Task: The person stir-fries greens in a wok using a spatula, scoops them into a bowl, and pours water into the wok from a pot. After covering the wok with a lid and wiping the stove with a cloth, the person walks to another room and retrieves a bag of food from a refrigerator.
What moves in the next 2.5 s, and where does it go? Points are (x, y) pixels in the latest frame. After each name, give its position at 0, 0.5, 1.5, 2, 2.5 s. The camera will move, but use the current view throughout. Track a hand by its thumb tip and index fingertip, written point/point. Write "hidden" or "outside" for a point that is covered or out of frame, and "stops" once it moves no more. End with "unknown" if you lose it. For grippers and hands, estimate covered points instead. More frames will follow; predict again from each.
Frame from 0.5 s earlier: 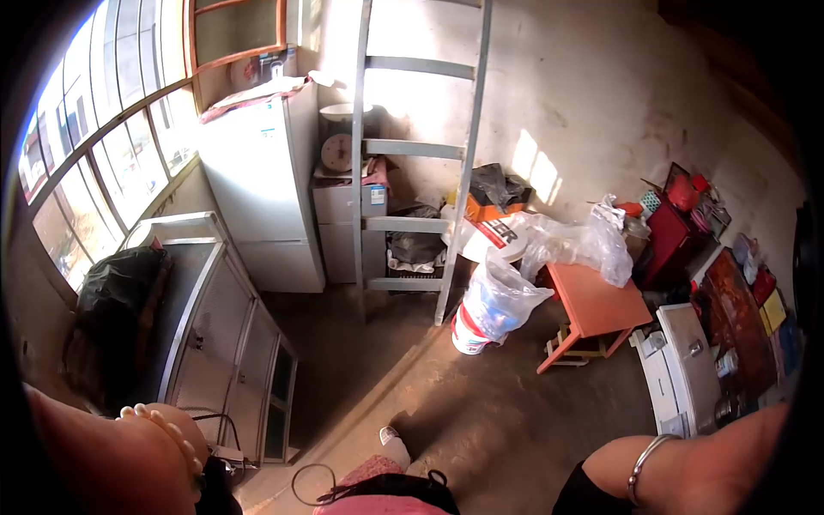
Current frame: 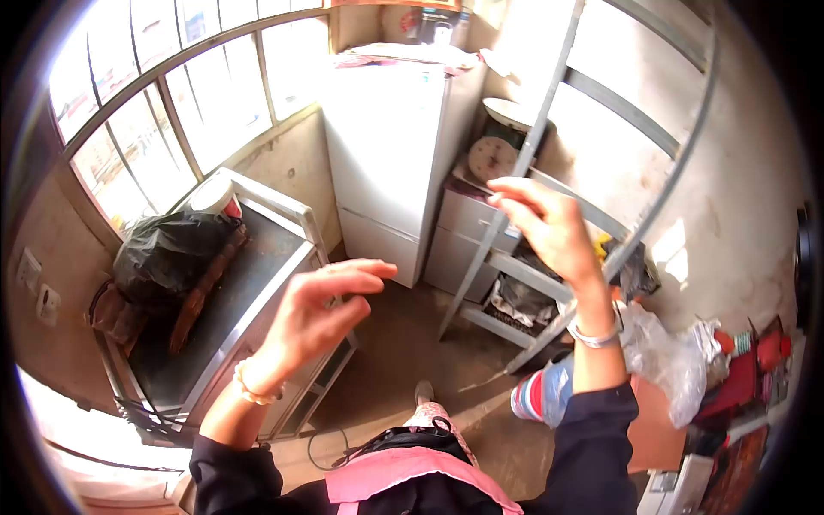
white upper refrigerator door: (382, 149) (382, 149) (361, 158) (448, 187) (485, 189)
left hand: (360, 314)/(377, 297) (394, 167)/(399, 160) (315, 144)/(315, 136) (309, 110)/(319, 110) (384, 131)/(387, 129)
right hand: (517, 210)/(508, 193) (375, 89)/(374, 88) (320, 86)/(319, 85) (424, 113)/(429, 126) (499, 133)/(503, 132)

